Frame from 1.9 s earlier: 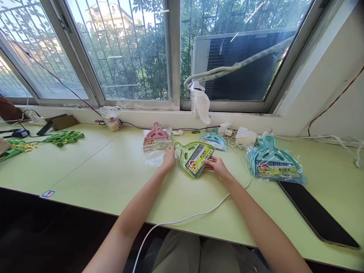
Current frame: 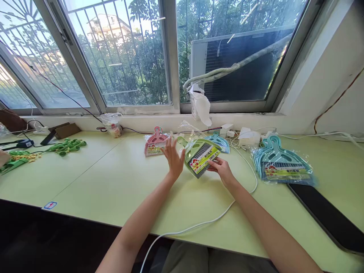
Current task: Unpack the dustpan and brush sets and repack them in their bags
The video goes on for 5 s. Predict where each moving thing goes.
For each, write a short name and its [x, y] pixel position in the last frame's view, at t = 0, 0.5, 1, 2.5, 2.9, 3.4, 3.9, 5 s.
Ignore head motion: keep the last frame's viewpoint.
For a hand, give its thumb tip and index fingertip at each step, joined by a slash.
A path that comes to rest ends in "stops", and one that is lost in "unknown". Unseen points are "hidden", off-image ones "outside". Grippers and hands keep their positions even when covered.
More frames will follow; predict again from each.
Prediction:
green dustpan and brush set: [200, 156] [201, 152] [204, 151] [205, 151] [206, 152] stops
clear plastic bag: [191, 140] [198, 142] [201, 144] [204, 147] [205, 148] [205, 148] [207, 149] [203, 150]
left hand: [183, 149]/[176, 139] [194, 153]/[194, 151] [189, 148]/[196, 149] [201, 161]/[196, 152] [201, 162]/[197, 150] [203, 164]/[198, 152] [205, 165]/[200, 154] [192, 150]/[196, 152]
right hand: [206, 160]/[208, 159] [208, 159]/[209, 158] [210, 158]/[212, 157] [217, 154]/[219, 153] [216, 156]/[218, 154] [215, 154]/[218, 155] [216, 154]/[218, 154] [212, 159]/[214, 155]

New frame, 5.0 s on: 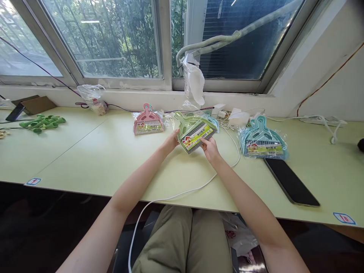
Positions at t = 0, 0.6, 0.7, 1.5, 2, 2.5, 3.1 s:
green dustpan and brush set: [195, 133] [200, 129] [200, 129] [199, 128] [201, 126] [204, 124] [198, 125]
clear plastic bag: [192, 129] [194, 125] [195, 125] [198, 124] [200, 122] [202, 120] [198, 122]
left hand: [182, 128]/[185, 131] [191, 135]/[180, 124] [192, 136]/[179, 121] [187, 142]/[197, 135] [185, 136]/[184, 123] [190, 135]/[184, 124] [197, 140]/[198, 135]
right hand: [200, 137]/[203, 134] [203, 136]/[207, 133] [203, 136]/[207, 134] [202, 137]/[205, 133] [205, 134]/[208, 129] [209, 133]/[211, 129] [206, 133]/[206, 129]

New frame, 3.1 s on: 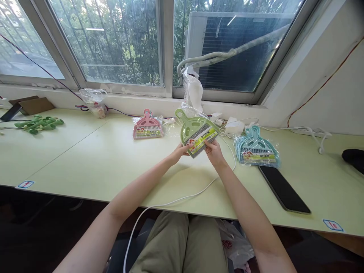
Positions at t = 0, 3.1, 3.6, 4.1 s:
green dustpan and brush set: [197, 132] [171, 160] [166, 164] [185, 139]
clear plastic bag: [197, 129] [163, 161] [159, 164] [184, 136]
right hand: [205, 140]/[205, 136] [184, 159]/[180, 153] [180, 163]/[175, 156] [193, 145]/[194, 140]

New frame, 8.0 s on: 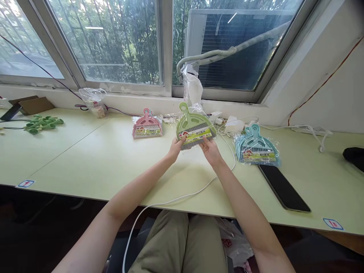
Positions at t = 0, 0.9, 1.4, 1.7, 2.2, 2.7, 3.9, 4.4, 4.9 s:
green dustpan and brush set: [194, 128] [195, 131] [195, 129] [196, 130] [197, 129] [197, 130] [195, 131] [184, 129] [189, 136]
clear plastic bag: [194, 127] [195, 131] [194, 130] [196, 130] [197, 130] [197, 131] [195, 131] [184, 131] [189, 136]
left hand: [188, 135]/[187, 135] [185, 134]/[183, 131] [192, 139]/[187, 133] [193, 141]/[187, 133] [198, 143]/[192, 135] [197, 141]/[193, 137] [194, 142]/[187, 136] [181, 137]/[177, 132] [181, 139]/[180, 136]
right hand: [203, 136]/[204, 132] [201, 140]/[205, 134] [202, 138]/[205, 135] [202, 138]/[204, 136] [205, 138]/[206, 136] [205, 139]/[205, 136] [202, 141]/[203, 139] [210, 137]/[209, 136] [206, 138]/[205, 138]

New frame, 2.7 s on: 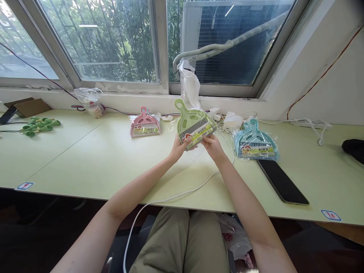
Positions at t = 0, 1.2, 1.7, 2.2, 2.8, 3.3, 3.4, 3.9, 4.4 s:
green dustpan and brush set: [195, 127] [192, 128] [182, 127] [187, 133] [190, 136] [190, 136] [190, 136] [189, 135] [192, 133]
clear plastic bag: [195, 127] [192, 128] [182, 128] [187, 134] [190, 136] [190, 136] [190, 136] [189, 135] [192, 133]
left hand: [195, 138]/[190, 134] [192, 139]/[185, 133] [179, 135]/[174, 129] [179, 137]/[178, 134] unknown

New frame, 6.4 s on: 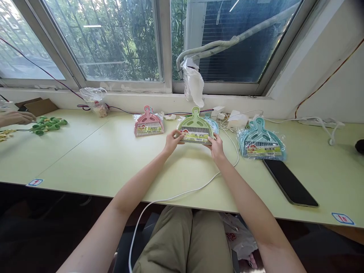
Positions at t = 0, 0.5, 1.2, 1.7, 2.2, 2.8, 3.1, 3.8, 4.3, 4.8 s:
green dustpan and brush set: [196, 128] [191, 130] [195, 127] [194, 128] [193, 131] [167, 129] [150, 126] [152, 124] [150, 126] [150, 126]
clear plastic bag: [196, 128] [191, 130] [195, 127] [194, 128] [193, 131] [167, 129] [150, 126] [152, 124] [150, 126] [150, 126]
left hand: [186, 134]/[182, 134] [179, 134]/[172, 124] [188, 135]/[175, 124] [184, 135]/[181, 133] [183, 136]/[178, 139] [160, 135]/[155, 138] [142, 132]/[139, 135] [144, 127]/[143, 125] [154, 130]/[154, 128] [161, 132]/[159, 132]
right hand: [208, 138]/[210, 133] [204, 139]/[207, 135] [202, 137]/[212, 131] [204, 137]/[210, 131] [203, 138]/[208, 136] [195, 142]/[195, 139] [194, 145]/[193, 143] [195, 147]/[192, 146] stops

